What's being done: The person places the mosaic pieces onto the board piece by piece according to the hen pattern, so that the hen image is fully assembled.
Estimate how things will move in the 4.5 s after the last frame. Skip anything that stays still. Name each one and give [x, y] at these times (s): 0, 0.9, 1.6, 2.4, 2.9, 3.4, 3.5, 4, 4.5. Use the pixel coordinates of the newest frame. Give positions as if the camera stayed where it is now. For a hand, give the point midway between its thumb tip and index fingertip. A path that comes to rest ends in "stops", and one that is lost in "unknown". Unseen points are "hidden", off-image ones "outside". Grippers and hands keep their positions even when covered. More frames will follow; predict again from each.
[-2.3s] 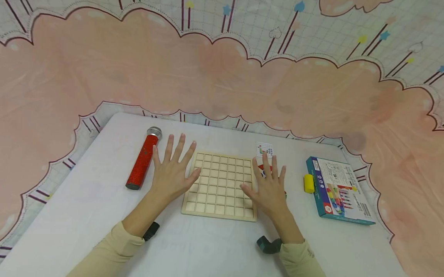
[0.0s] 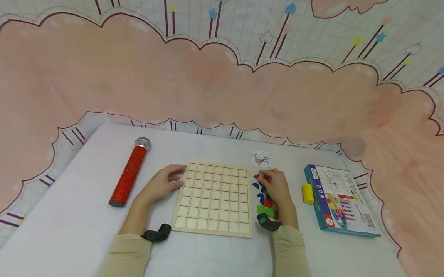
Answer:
small red triangle mosaic piece: [257, 176] hidden [256, 175] [255, 176] [256, 173] [248, 170] [244, 170] [210, 174] [193, 179]
right hand: [254, 175] [253, 176] [252, 174] [252, 174] [252, 172] [244, 169] [241, 169] [208, 173] [191, 178]

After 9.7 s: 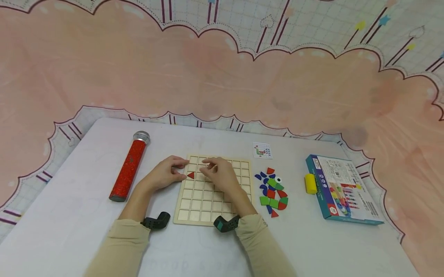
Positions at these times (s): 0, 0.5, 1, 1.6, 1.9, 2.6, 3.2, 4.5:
red quarter-circle mosaic piece: [270, 171] [270, 171] [270, 171] [270, 171] [270, 171] hidden hidden [248, 161]
right hand: [198, 166] [217, 161] [187, 175] [188, 174] [192, 171] [263, 166] [263, 170] [243, 159]

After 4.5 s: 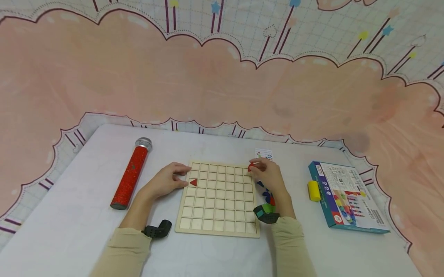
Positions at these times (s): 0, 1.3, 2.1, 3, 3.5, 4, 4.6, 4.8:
red quarter-circle mosaic piece: [251, 167] [206, 174] [204, 176] stops
right hand: [245, 165] [205, 170] [202, 172] [202, 175] [199, 175] [191, 184] [191, 182] [199, 175]

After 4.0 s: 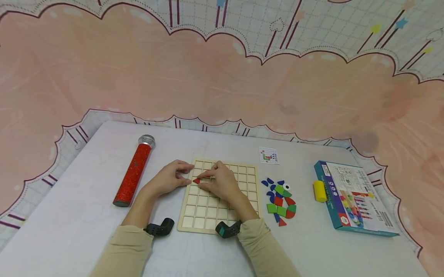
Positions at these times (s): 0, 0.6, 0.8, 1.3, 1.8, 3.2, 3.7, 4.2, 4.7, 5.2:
round white eye mosaic piece: hidden hidden hidden [287, 186] [287, 186] [285, 187] [288, 187] [288, 180] [285, 178] [282, 176]
right hand: [194, 182] [194, 180] [202, 173] [270, 168] [281, 184] [279, 189] [281, 187] [282, 180] [279, 178] [277, 177]

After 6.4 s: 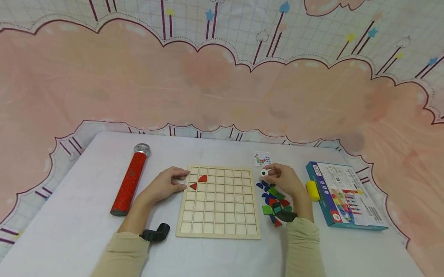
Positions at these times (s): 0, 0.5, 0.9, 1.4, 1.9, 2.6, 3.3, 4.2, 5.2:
round white eye mosaic piece: [264, 173] [251, 177] [241, 177] [219, 183] [206, 187] [203, 186] stops
right hand: [259, 174] [246, 177] [236, 178] [214, 183] [201, 186] [198, 185] [198, 186] [199, 186] [203, 181]

